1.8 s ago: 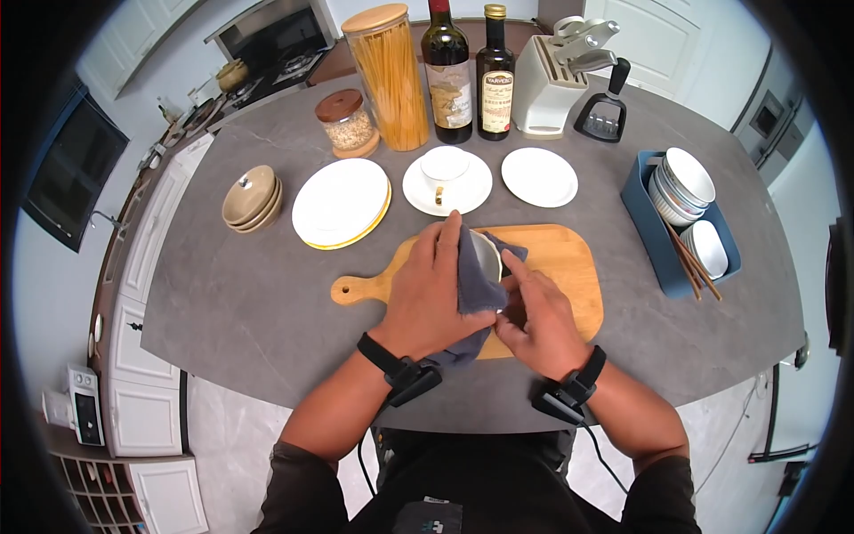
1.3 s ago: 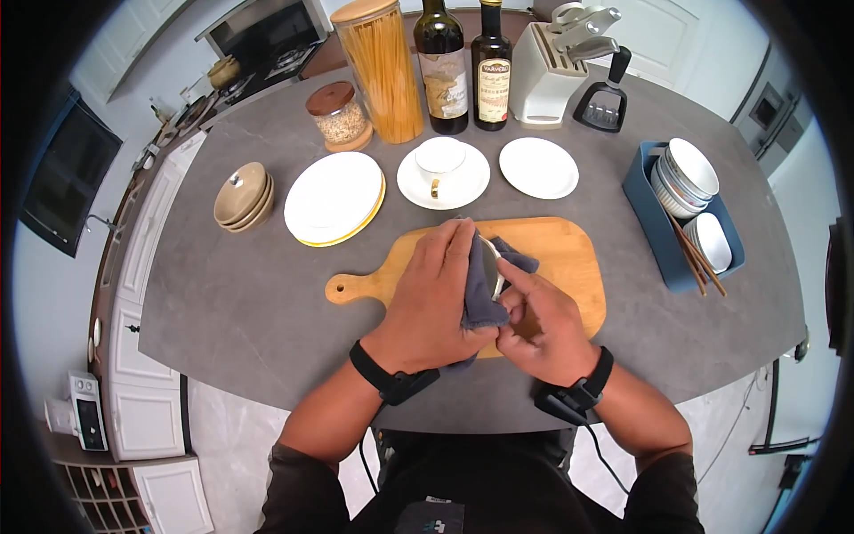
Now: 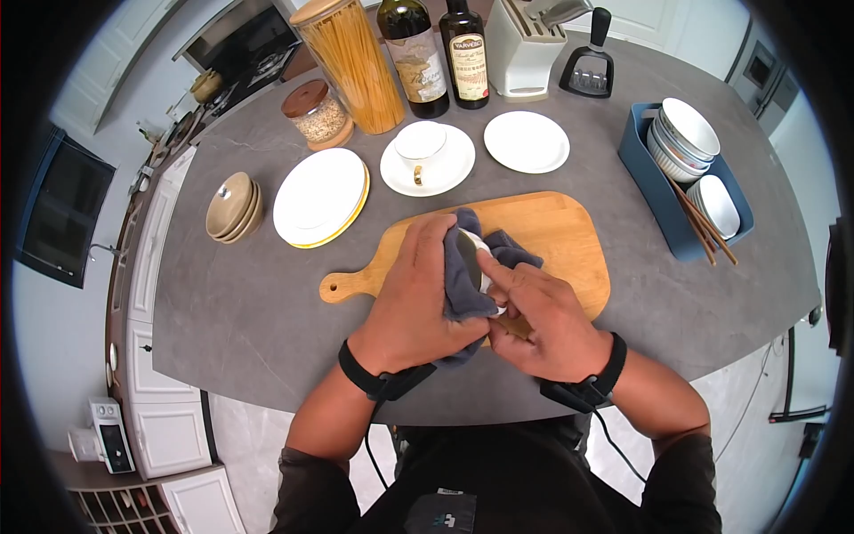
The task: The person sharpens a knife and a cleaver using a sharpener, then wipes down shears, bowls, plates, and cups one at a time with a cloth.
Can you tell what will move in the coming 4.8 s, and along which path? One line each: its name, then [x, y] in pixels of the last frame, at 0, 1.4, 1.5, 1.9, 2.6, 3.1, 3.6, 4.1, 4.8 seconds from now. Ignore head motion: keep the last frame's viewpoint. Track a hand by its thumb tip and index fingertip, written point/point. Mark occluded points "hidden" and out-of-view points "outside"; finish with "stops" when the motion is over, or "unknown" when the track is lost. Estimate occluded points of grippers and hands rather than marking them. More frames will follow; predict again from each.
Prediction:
dark gray cloth: [464, 280] [454, 299] [455, 300] [441, 302] [447, 301] [448, 300] [434, 295] [444, 308] [450, 321]
white ribbed teacup: [478, 266] [481, 251] [491, 253] [498, 265] [521, 266] [526, 269] [505, 278] [515, 270] [509, 274]
left hand: [477, 315]/[455, 220] [458, 310]/[442, 215] [458, 312]/[448, 223] [453, 292]/[450, 254] [463, 294]/[465, 263] [470, 299]/[465, 268] [446, 278]/[445, 266] [457, 302]/[435, 275] [458, 294]/[446, 283]
right hand: [497, 327]/[481, 254] [510, 267]/[499, 239] [518, 255]/[504, 239] [537, 250]/[508, 245] [537, 241]/[509, 236] [527, 255]/[503, 247] [522, 252]/[501, 247] [516, 250]/[496, 242] [520, 246]/[501, 254]

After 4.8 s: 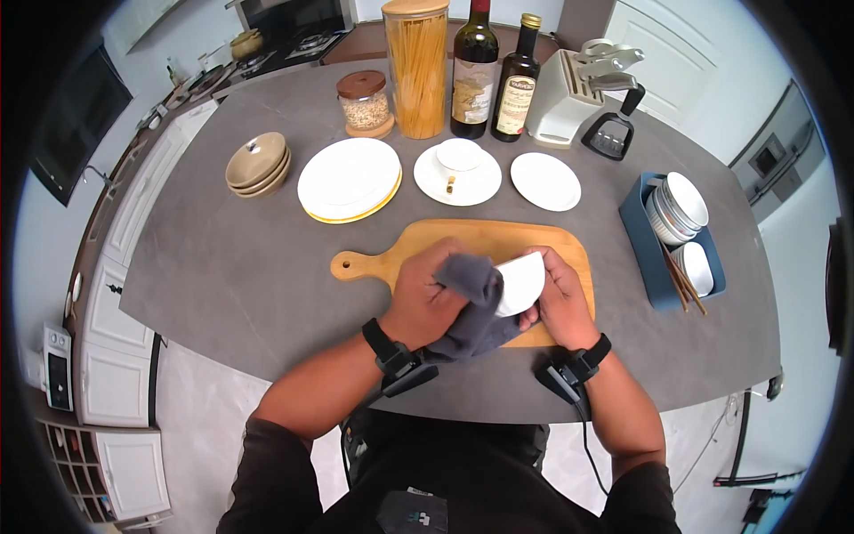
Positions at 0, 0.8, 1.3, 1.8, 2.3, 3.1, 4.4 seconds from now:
dark gray cloth: [474, 307] [456, 297] [459, 298] [469, 299] [473, 323] [488, 330] [482, 319]
white ribbed teacup: [520, 283] [524, 282] [526, 284] [527, 266] [517, 289] [514, 267] [566, 180]
left hand: [486, 285]/[477, 274] [451, 237]/[466, 260] [460, 248]/[467, 253] [460, 244]/[480, 247] [474, 250]/[504, 264] [487, 256]/[512, 264] [472, 242]/[491, 267]
right hand: [535, 261]/[516, 265] [533, 268]/[517, 267] [534, 269]/[518, 269] [539, 265]/[529, 262] [540, 275]/[540, 260] [546, 275]/[546, 251] [593, 203]/[590, 206]

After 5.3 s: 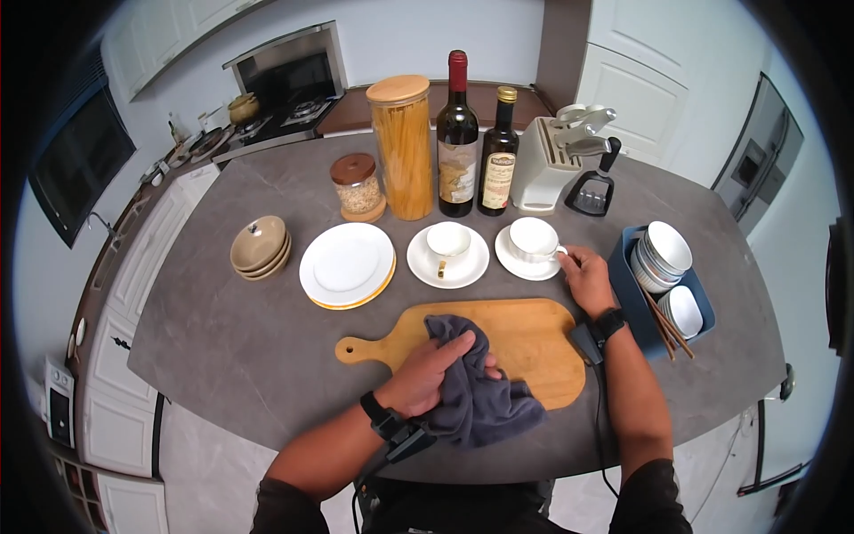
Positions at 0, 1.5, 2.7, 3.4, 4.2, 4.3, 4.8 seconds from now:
white bowl with gray floral pattern: hidden hidden [623, 314] [504, 355] stops
left hand: [467, 334]/[483, 345] [479, 362]/[480, 356] [446, 339]/[453, 324] [443, 368]/[473, 351] [465, 361]/[474, 346] stops
right hand: [562, 257]/[563, 255] [714, 275]/[727, 291] [652, 308]/[648, 309] [517, 338]/[512, 331] [527, 331]/[517, 352] [528, 330]/[520, 352] [541, 324]/[519, 340]

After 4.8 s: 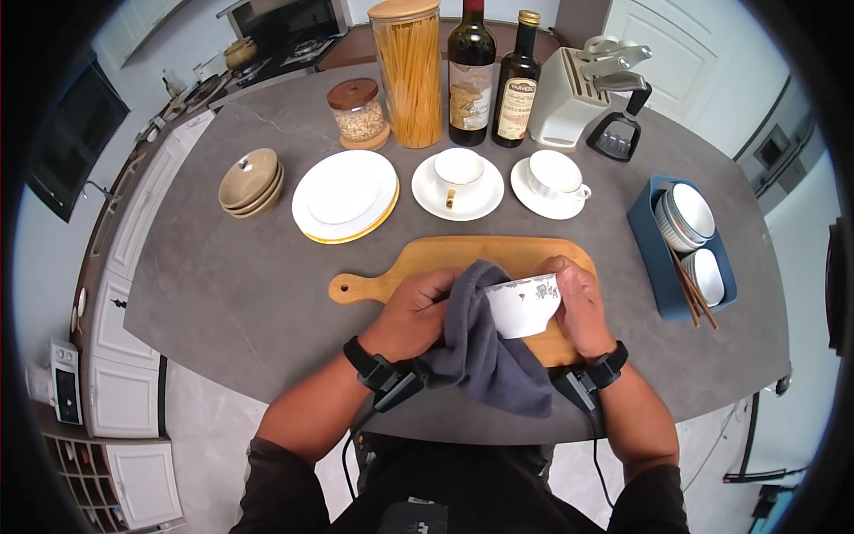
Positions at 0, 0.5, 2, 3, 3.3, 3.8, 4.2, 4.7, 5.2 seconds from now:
dark gray cloth: [486, 347] [486, 348] [478, 344] [452, 338] [446, 339] [462, 338] [465, 348] [457, 339] [464, 347]
white bowl with gray floral pattern: [522, 306] [519, 311] [513, 306] [501, 280] [495, 280] [507, 286] [512, 313] [517, 294] [510, 315]
left hand: [474, 300]/[486, 281] [475, 302]/[482, 289] [472, 293]/[479, 280] [437, 267]/[452, 248] [431, 263]/[448, 249] [446, 265]/[463, 250] [466, 286]/[474, 272] [445, 277]/[459, 252] [468, 293]/[477, 278]
right hand: [565, 269]/[537, 285] [540, 295]/[542, 294] [540, 294]/[540, 306] [562, 296]/[537, 289] [558, 298]/[528, 290] [562, 258]/[530, 279] [532, 308]/[535, 318] [579, 272]/[537, 275] [541, 291]/[541, 313]

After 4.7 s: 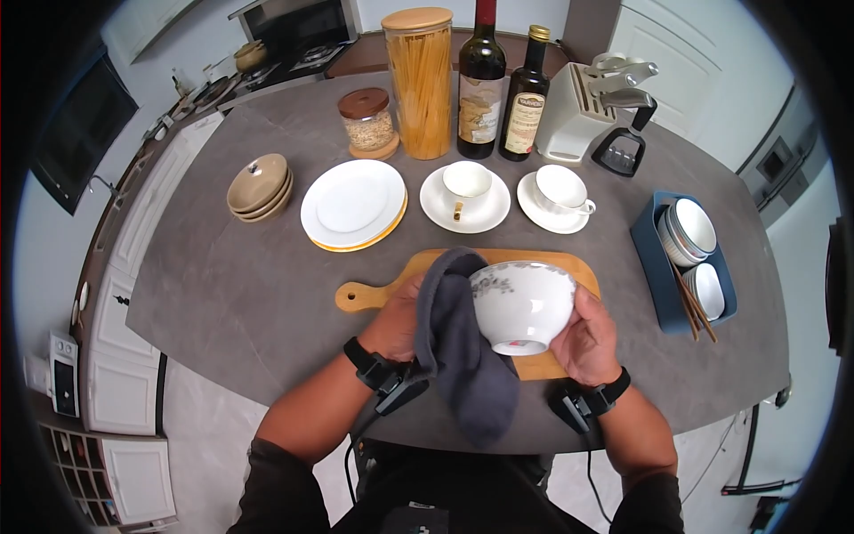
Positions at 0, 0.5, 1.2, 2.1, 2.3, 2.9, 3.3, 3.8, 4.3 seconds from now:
dark gray cloth: [462, 350] [469, 357] [476, 362] [478, 361] [484, 369] [482, 367] [487, 372] [484, 365] [484, 372]
white bowl with gray floral pattern: [522, 307] [514, 327] [526, 323] [521, 311] [521, 325] [521, 321] [522, 304] [513, 305] [518, 332]
left hand: [452, 289]/[466, 264] [474, 305]/[483, 291] [481, 317]/[492, 297] [477, 302]/[490, 280] [492, 335]/[488, 307] [491, 339]/[490, 302] [492, 347]/[498, 297] [485, 329]/[487, 286] [497, 349]/[503, 317]
right hand: [582, 287]/[541, 289] [545, 305]/[544, 326] [572, 284]/[539, 302] [564, 281]/[540, 298] [541, 306]/[546, 321] [563, 291]/[536, 314] [585, 271]/[526, 269] [552, 292]/[529, 292] [536, 315]/[525, 323]

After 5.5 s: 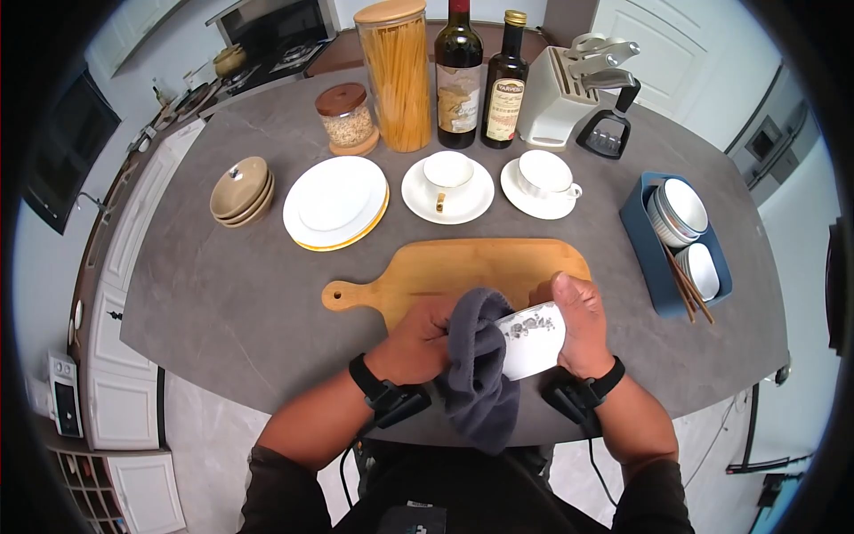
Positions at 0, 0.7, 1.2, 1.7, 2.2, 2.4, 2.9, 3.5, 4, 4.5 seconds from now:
dark gray cloth: [478, 370] [474, 362] [476, 364] [476, 363] [470, 356] [475, 368] [474, 368] [470, 384] [470, 389] [469, 377]
white bowl with gray floral pattern: [530, 339] [521, 338] [527, 339] [531, 334] [518, 331] [526, 332] [521, 325] [519, 352] [521, 362] [520, 346]
left hand: [494, 336]/[505, 319] [483, 329]/[491, 313] [488, 336]/[498, 313] [486, 331]/[498, 308] [472, 310]/[484, 302] [490, 346]/[503, 319] [485, 344]/[500, 307] [482, 374]/[508, 343] [481, 381]/[503, 351] [489, 342]/[502, 317]
right hand: [559, 273]/[555, 320] [555, 281]/[549, 320] [555, 277]/[551, 319] [568, 263]/[556, 311] [562, 267]/[546, 310] [564, 253]/[548, 301] [560, 255]/[529, 288] [549, 294]/[542, 333] [546, 309]/[546, 342] [553, 298]/[536, 330]

